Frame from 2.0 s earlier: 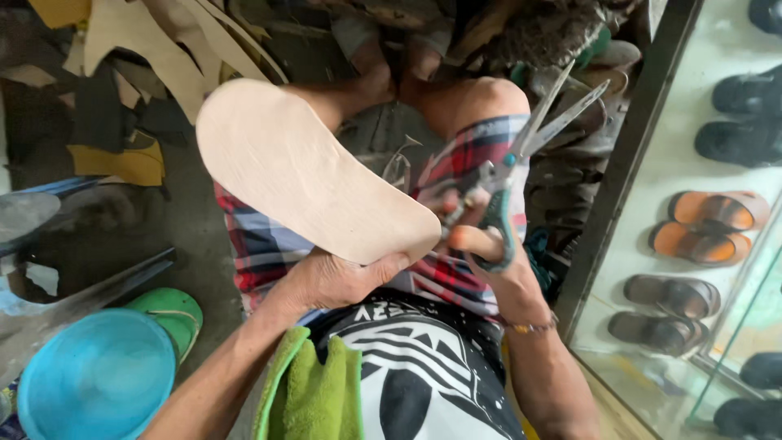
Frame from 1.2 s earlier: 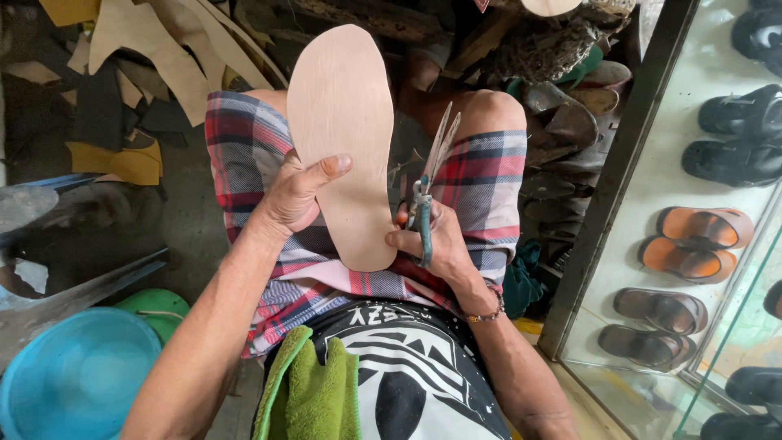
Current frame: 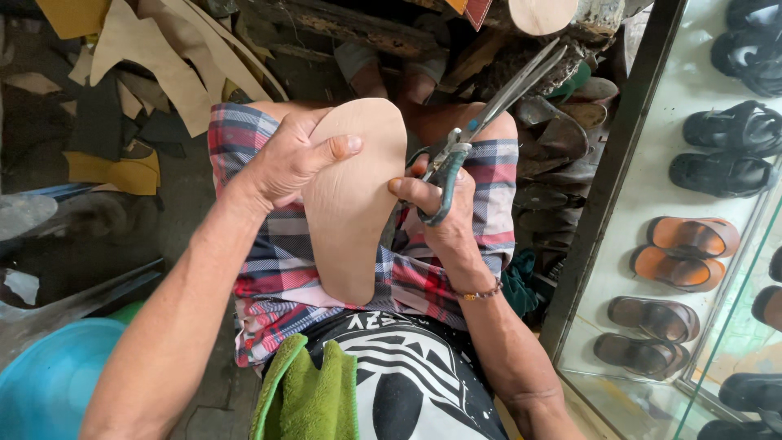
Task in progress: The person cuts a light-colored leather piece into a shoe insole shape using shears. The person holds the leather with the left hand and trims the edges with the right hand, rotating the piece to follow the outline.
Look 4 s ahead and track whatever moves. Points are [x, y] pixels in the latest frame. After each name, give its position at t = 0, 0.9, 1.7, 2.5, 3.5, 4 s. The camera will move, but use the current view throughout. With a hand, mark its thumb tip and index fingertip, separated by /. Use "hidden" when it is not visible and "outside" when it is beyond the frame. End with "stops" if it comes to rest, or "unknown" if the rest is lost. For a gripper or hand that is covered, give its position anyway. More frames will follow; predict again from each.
light leather insole piece: [352, 196] [345, 242] [333, 244] [343, 250] [342, 254] [348, 262]
teal-handled metal shears: [462, 141] [433, 221] [420, 229] [425, 232] [421, 245] [427, 242]
left hand: [366, 141]/[370, 128] [380, 197]/[395, 170] [360, 201]/[382, 200] [380, 194]/[406, 185] [390, 193]/[389, 200] [395, 198]/[401, 207]
right hand: [388, 184]/[412, 175] [419, 273]/[419, 253] [414, 283]/[415, 263] [430, 287]/[421, 276] [420, 300]/[419, 283] [433, 297]/[421, 292]

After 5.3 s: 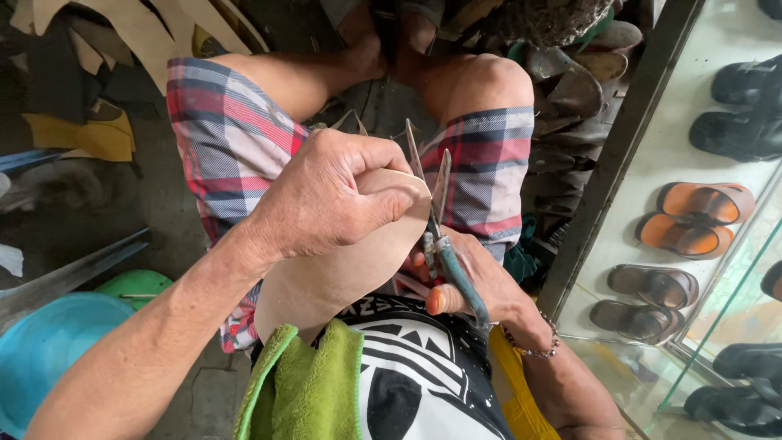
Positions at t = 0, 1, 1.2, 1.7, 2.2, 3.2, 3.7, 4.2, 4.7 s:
light leather insole piece: [340, 266] [341, 269] [341, 270] [342, 268] [347, 268] [354, 278] [354, 274] [360, 276] [362, 281]
teal-handled metal shears: [435, 235] [437, 239] [439, 239] [437, 236] [439, 227] [462, 243] [467, 243] [468, 253] [473, 257]
left hand: [408, 193]/[410, 200] [407, 197]/[405, 205] [405, 196]/[390, 207] [408, 198]/[407, 206] [417, 201]/[386, 213] [435, 228]/[411, 220] [405, 219]/[387, 222] [418, 225]/[412, 224] [424, 230]/[422, 223]
right hand: [437, 302]/[424, 266] [430, 308]/[441, 273] [426, 301]/[446, 275] [435, 301]/[436, 271] [419, 282]/[437, 280] [464, 311]/[476, 277] [486, 307]/[476, 294] [488, 320]/[474, 289] [481, 323]/[497, 293]

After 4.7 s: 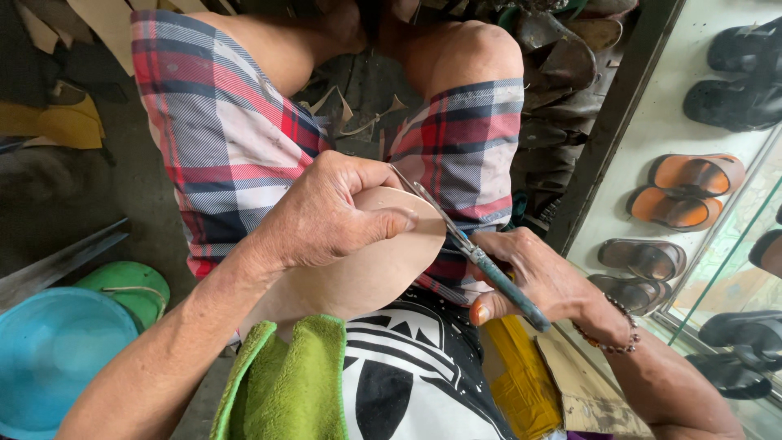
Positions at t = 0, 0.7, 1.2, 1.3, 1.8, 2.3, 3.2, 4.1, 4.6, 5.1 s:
light leather insole piece: [347, 276] [353, 278] [353, 275] [350, 273] [354, 273] [346, 234] [325, 233] [334, 233] [348, 240] [361, 241]
teal-handled metal shears: [464, 244] [464, 248] [464, 242] [463, 242] [464, 240] [489, 193] [459, 209] [465, 213] [479, 220] [482, 223]
left hand: [411, 219]/[410, 212] [412, 222]/[399, 223] [415, 220]/[394, 223] [414, 219]/[405, 220] [416, 221]/[392, 223] [403, 148]/[403, 159] [389, 153]/[398, 162] [409, 162]/[406, 171] [428, 170]/[421, 180] [432, 174]/[401, 185]
right hand: [473, 314]/[489, 281] [468, 313]/[480, 285] [477, 309]/[474, 280] [469, 309]/[477, 282] [469, 306]/[479, 281] [430, 275]/[434, 248] [491, 275]/[468, 254] [475, 278]/[483, 253] [479, 289]/[498, 261] [472, 276]/[512, 266]

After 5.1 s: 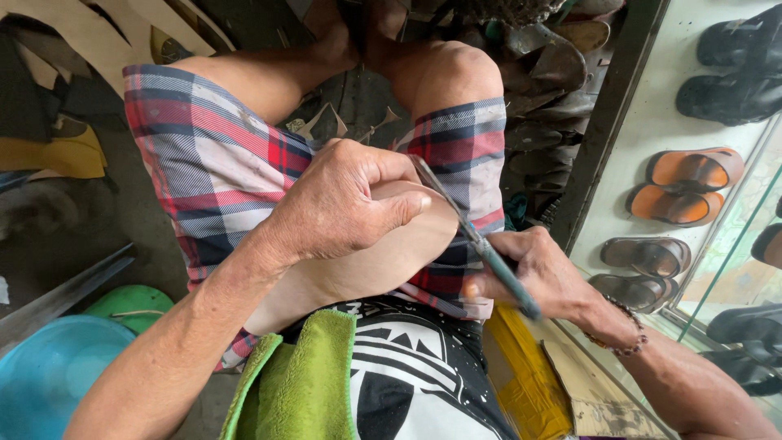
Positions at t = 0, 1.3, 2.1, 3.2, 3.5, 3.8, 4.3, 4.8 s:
light leather insole piece: [352, 266] [369, 256] [339, 191] [379, 136] [404, 104] [412, 92] [418, 91] [415, 108]
teal-handled metal shears: [474, 237] [505, 209] [457, 178] [537, 139] [550, 131] [552, 133] [543, 135] [479, 170]
left hand: [418, 196]/[388, 209] [429, 185]/[420, 198] [257, 122]/[299, 38] [266, 19]/[268, 15] [331, 45]/[359, 10] [365, 68]/[357, 13] [389, 72]/[381, 30] [402, 112]/[401, 33]
right hand: [466, 292]/[507, 278] [523, 279]/[476, 266] [387, 246]/[423, 223] [480, 198]/[497, 201] [483, 181]/[493, 183] [484, 183]/[494, 183] [480, 182]/[491, 185] [405, 217]/[426, 221]

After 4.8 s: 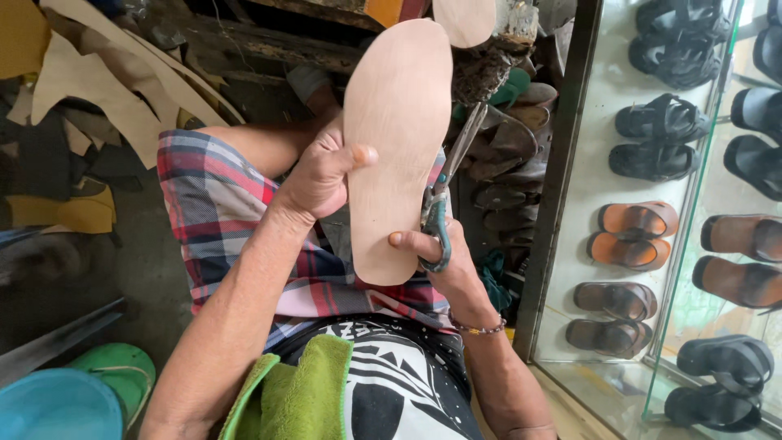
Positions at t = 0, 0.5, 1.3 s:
light leather insole piece: [393, 149] [386, 146] [386, 107]
teal-handled metal shears: [440, 191] [430, 186] [458, 181]
left hand: [385, 153]/[384, 104] [375, 193]/[384, 146] [373, 142]/[383, 95]
right hand: [388, 226]/[404, 231] [377, 223]/[391, 225] [419, 214]/[416, 223]

